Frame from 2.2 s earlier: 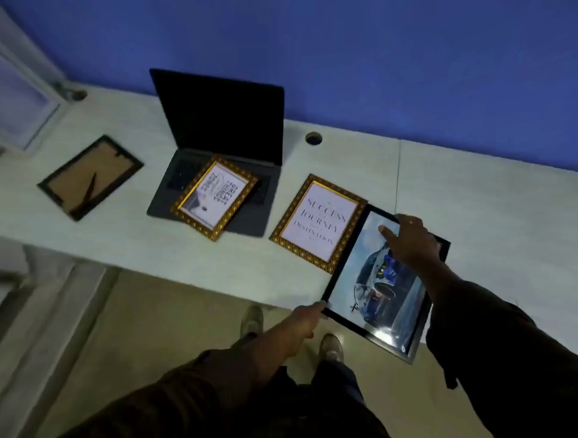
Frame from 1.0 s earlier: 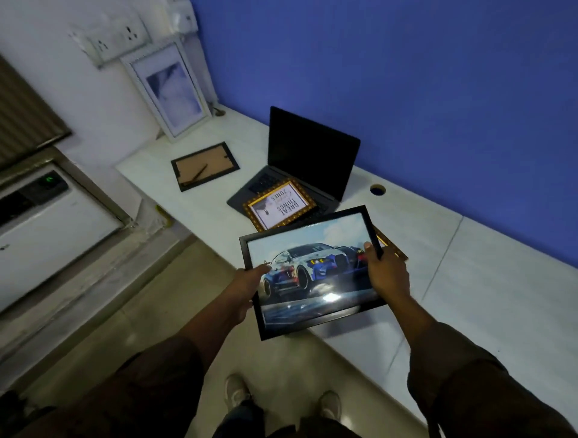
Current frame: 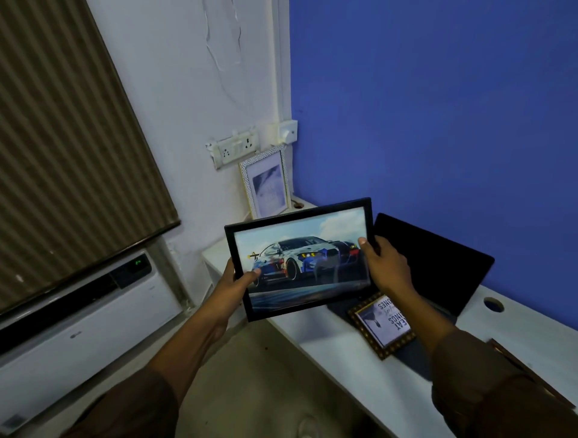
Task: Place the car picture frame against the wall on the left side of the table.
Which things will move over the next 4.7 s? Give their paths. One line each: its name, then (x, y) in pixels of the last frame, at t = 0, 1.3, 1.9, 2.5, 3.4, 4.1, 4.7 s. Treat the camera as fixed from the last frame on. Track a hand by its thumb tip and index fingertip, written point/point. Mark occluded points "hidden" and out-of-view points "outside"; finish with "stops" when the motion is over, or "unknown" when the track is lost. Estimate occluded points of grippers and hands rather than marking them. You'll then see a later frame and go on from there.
black-framed car picture: (303, 259) (340, 203) (353, 213) (357, 216) (359, 212) (348, 195) (348, 192)
left hand: (259, 266)/(251, 251) (310, 179)/(311, 173) (324, 186)/(325, 186) (327, 185)/(328, 185) (320, 191)/(314, 190) (308, 204)/(300, 203) (261, 200)/(253, 198)
right hand: (363, 237)/(366, 237) (364, 178)/(376, 193) (366, 192)/(369, 202) (369, 198)/(373, 207) (376, 190)/(395, 197) (344, 195)/(358, 191) (296, 184)/(314, 180)

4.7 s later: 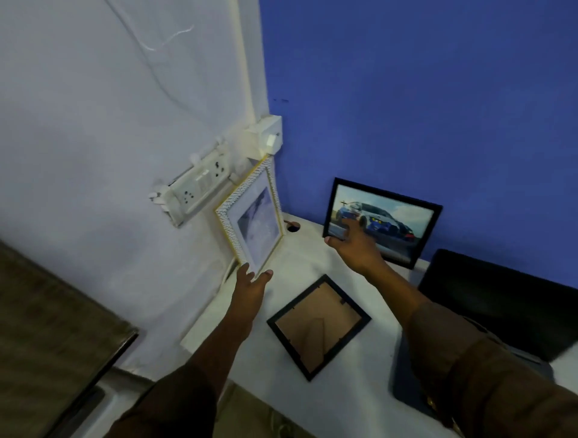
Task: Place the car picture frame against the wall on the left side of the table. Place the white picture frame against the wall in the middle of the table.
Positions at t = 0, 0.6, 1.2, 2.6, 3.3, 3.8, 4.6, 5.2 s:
white patterned 'Small Steps' frame: (254, 218) (256, 222) (266, 228) outside outside outside outside outside
left hand: (270, 270)/(249, 261) (242, 251)/(236, 246) (237, 250)/(239, 248) outside outside outside outside outside
right hand: (324, 236)/(342, 220) (281, 204)/(284, 196) (292, 199)/(286, 196) outside outside outside outside outside

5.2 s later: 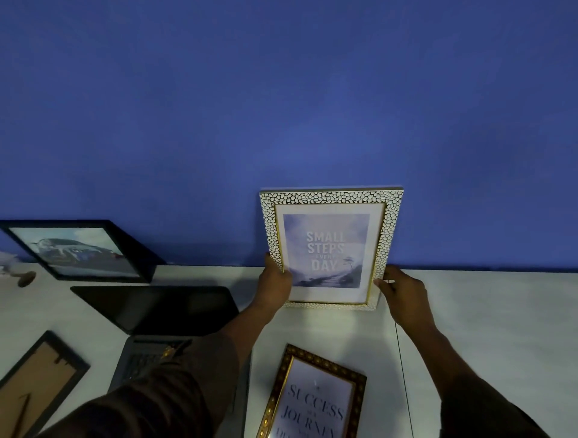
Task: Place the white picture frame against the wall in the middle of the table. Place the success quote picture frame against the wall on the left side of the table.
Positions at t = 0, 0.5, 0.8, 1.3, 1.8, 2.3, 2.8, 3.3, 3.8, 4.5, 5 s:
gold 'Success is a Journey' frame: (312, 399) (312, 399) (310, 426) outside outside outside outside outside outside outside outside
left hand: (289, 271)/(279, 256) (292, 325)/(266, 298) (286, 417)/(265, 391) (270, 433)/(275, 433) outside outside outside outside outside outside outside
right hand: (377, 282)/(380, 274) (377, 335)/(389, 322) (348, 430)/(355, 421) (360, 437)/outside outside outside outside outside outside outside outside

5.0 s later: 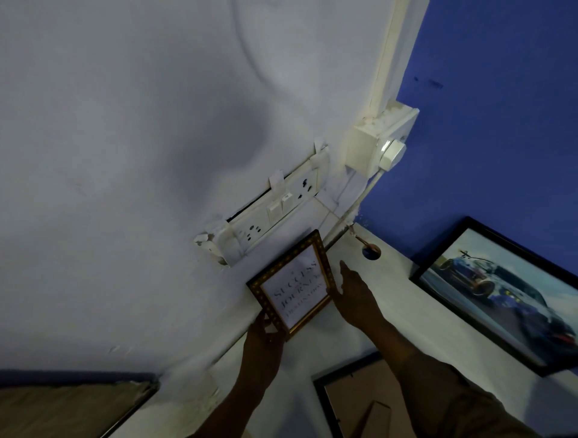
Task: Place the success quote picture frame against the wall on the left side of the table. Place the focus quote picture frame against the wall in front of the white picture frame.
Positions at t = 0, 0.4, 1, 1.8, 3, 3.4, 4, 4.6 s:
gold 'Success is a Journey' frame: (294, 286) (288, 271) stops
dark brown 'Stay Focused' frame: (366, 399) (371, 407) (380, 418) outside outside outside outside outside
left hand: (286, 325)/(278, 308) (309, 374)/(294, 369) outside outside outside outside outside outside
right hand: (327, 285)/(343, 260) (388, 358)/(403, 337) (435, 423)/(433, 429) outside unknown

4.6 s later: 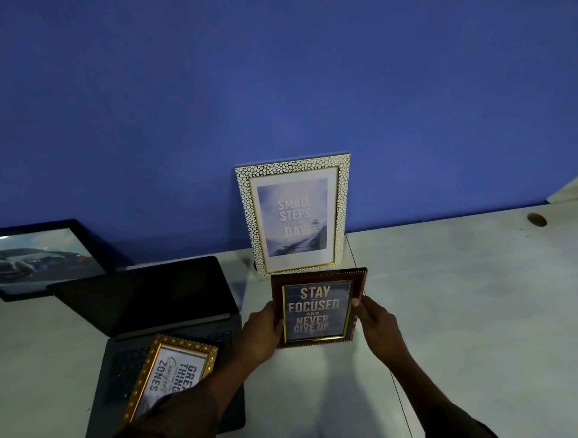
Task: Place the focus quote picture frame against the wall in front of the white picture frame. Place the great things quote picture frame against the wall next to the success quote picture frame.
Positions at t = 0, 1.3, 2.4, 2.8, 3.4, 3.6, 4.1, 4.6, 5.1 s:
dark brown 'Stay Focused' frame: (317, 308) (327, 320) (327, 320) (327, 320) (327, 320) (327, 320) (327, 320) (327, 320) hidden
gold 'Great Things' frame: (172, 379) (167, 394) (144, 401) outside outside outside outside outside outside
left hand: (289, 313)/(284, 308) (234, 379)/(219, 358) (137, 409)/(139, 399) (80, 401)/(83, 378) outside outside outside outside outside
right hand: (357, 298)/(350, 311) (282, 378)/(286, 391) (159, 401)/(149, 396) (121, 419)/(114, 412) outside outside outside outside outside

